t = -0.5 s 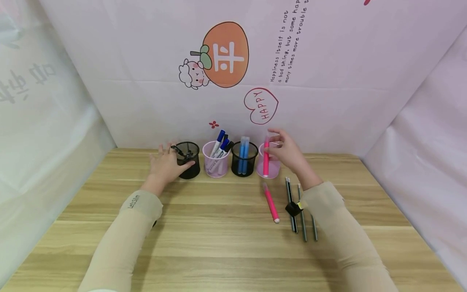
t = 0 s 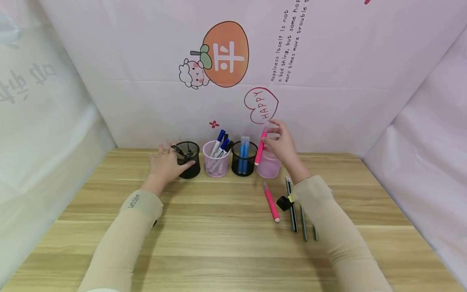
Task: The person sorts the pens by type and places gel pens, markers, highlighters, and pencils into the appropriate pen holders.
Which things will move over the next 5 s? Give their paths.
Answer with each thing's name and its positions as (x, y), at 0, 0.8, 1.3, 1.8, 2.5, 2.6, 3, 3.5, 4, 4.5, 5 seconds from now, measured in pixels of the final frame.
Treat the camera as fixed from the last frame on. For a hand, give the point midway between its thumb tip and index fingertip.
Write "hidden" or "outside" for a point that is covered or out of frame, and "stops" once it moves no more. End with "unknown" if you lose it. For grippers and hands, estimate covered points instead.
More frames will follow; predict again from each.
pink highlighter: (261, 146) (257, 143) (250, 153) stops
right hand: (270, 129) (270, 129) (264, 134) (263, 137) (264, 139) (264, 141) (265, 151) (265, 169) (269, 177) (272, 181) (269, 188)

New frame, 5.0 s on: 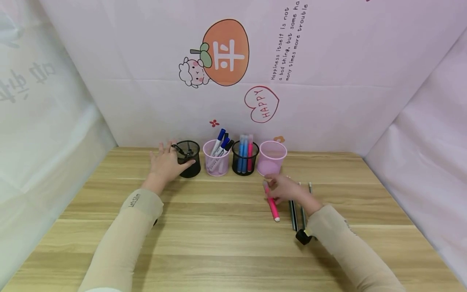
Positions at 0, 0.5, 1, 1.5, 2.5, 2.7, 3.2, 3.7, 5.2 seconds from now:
pink highlighter: (271, 201) (270, 201) (272, 201) (273, 195) (267, 163) (264, 158) (258, 150) (260, 142) (247, 151)
right hand: (269, 187) (267, 189) (268, 187) (269, 180) (269, 144) (268, 140) (267, 131) (275, 128) (261, 139)

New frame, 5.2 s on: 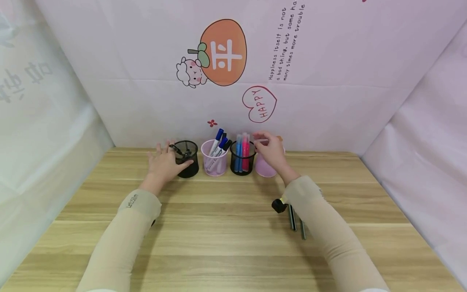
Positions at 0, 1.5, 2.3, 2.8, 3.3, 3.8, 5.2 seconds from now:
right hand: (259, 139) (296, 145) (311, 164) (315, 176) (315, 183) (313, 189) (313, 189)

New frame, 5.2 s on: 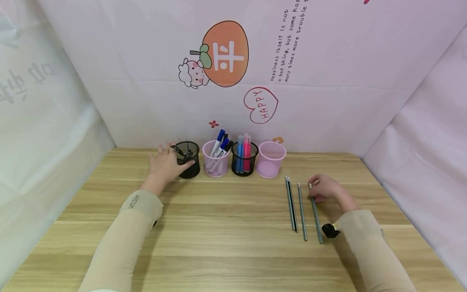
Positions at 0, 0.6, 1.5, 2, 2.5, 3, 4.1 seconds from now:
teal striped pencil: (316, 213) (319, 210) (313, 180) (311, 163) (307, 153) (303, 142) (280, 151)
right hand: (314, 190) (318, 183) (324, 156) (326, 144) (328, 133) (330, 129) (304, 132)

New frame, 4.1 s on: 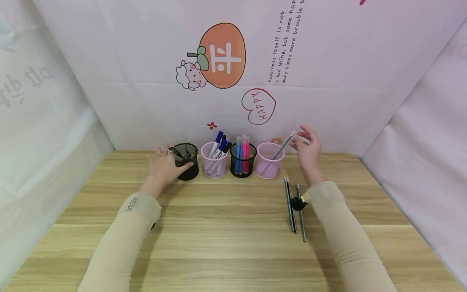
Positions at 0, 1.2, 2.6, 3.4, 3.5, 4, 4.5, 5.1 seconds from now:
right hand: (302, 132) (306, 149) (304, 179) (302, 188) (302, 188) (300, 188) (301, 188) (303, 184)

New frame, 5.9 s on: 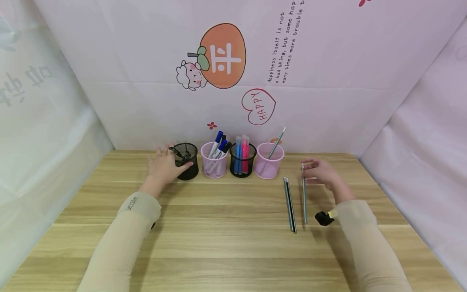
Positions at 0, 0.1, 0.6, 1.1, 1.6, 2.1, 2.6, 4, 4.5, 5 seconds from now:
teal striped pencil: (304, 195) (304, 192) (303, 184) (299, 170) (298, 156) (294, 143) (294, 144) (278, 154) stops
right hand: (306, 168) (306, 166) (307, 157) (311, 145) (316, 134) (321, 128) (318, 131) (305, 141) (302, 151) (297, 164)

